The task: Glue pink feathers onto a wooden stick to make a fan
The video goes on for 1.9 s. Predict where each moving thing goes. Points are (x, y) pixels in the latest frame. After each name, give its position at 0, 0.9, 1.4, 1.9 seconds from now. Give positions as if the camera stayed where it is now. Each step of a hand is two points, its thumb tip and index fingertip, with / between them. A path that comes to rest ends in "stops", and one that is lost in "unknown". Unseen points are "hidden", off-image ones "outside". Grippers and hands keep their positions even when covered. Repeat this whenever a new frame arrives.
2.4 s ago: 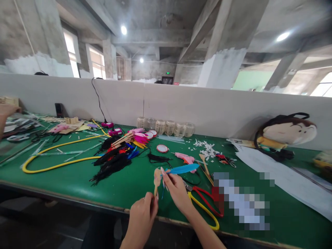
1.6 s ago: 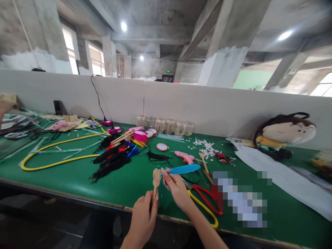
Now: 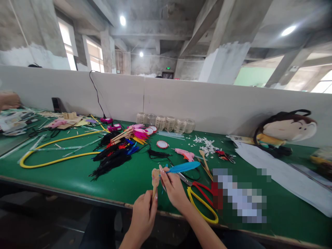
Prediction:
left hand: (154, 196)/(156, 202) (155, 195)/(156, 203) (155, 195)/(156, 203) (155, 197)/(158, 194)

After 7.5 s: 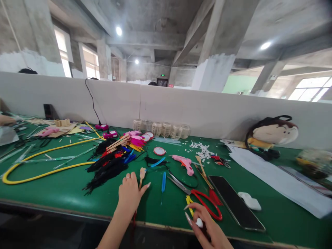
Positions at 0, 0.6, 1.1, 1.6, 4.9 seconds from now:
blue feather: (158, 163) (138, 143) (146, 147) (149, 148) (131, 149)
white earbud: (199, 223) (194, 229) hidden hidden hidden
left hand: (146, 182)/(138, 178) (140, 173)/(140, 182) (142, 176)/(142, 183) stops
right hand: (193, 222)/(188, 209) (180, 225)/(182, 219) (241, 203)/(238, 210) (244, 186)/(244, 191) unknown

